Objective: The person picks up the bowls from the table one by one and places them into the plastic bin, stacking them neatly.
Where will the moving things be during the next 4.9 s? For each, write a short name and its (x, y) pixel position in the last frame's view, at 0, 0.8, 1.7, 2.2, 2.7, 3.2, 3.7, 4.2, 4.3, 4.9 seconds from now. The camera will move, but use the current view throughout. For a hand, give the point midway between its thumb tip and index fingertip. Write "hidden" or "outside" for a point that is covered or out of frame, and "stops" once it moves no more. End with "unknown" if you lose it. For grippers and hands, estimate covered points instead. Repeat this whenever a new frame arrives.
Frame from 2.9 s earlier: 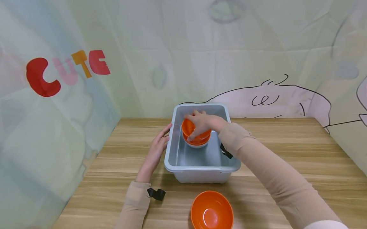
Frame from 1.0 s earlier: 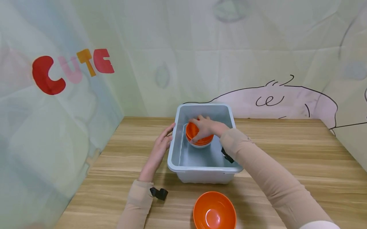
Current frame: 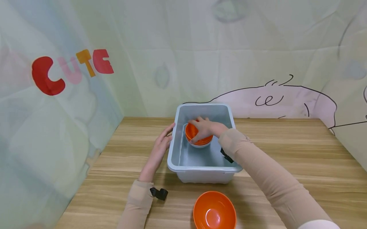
right hand: (182, 132) (182, 131) (183, 130) (183, 129) (183, 130) (183, 131) (183, 132) (183, 135) (183, 136) (183, 145)

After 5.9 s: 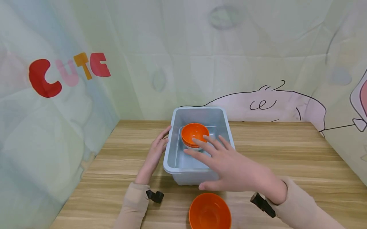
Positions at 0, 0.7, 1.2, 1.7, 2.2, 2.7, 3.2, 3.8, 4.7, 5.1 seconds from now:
right hand: (186, 168) (186, 186) (188, 198) (189, 204) (189, 217) (189, 217) (189, 219) (188, 220) stops

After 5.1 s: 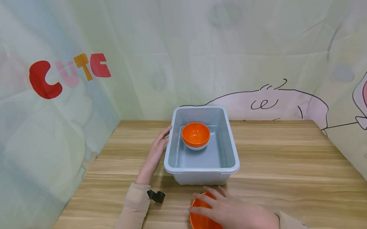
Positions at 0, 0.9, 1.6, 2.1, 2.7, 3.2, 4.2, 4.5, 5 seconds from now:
orange bowl: (211, 214) (211, 214) (211, 214) (211, 214) (212, 213) (213, 210) (214, 203) (214, 200) (216, 193)
right hand: (189, 224) (188, 223) (187, 224) (188, 224) (188, 224) (191, 222) (189, 215) (192, 209) (197, 202)

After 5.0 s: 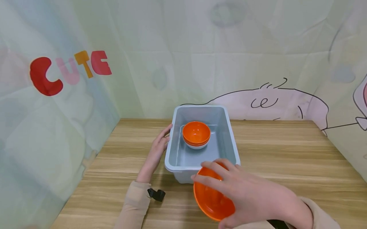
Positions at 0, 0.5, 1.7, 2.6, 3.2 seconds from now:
orange bowl: (217, 191) (218, 183) (214, 163) (207, 144) (203, 132)
right hand: (198, 201) (199, 192) (195, 170) (190, 149) (186, 137)

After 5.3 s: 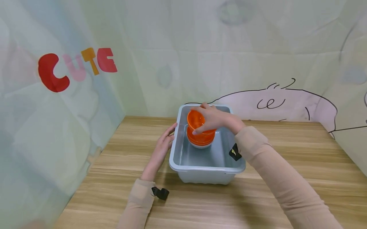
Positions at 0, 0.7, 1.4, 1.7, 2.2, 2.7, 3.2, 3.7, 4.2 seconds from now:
orange bowl: (202, 120) (200, 121) (200, 125) (201, 126) (201, 128) stops
right hand: (185, 121) (183, 121) (183, 125) (185, 126) stops

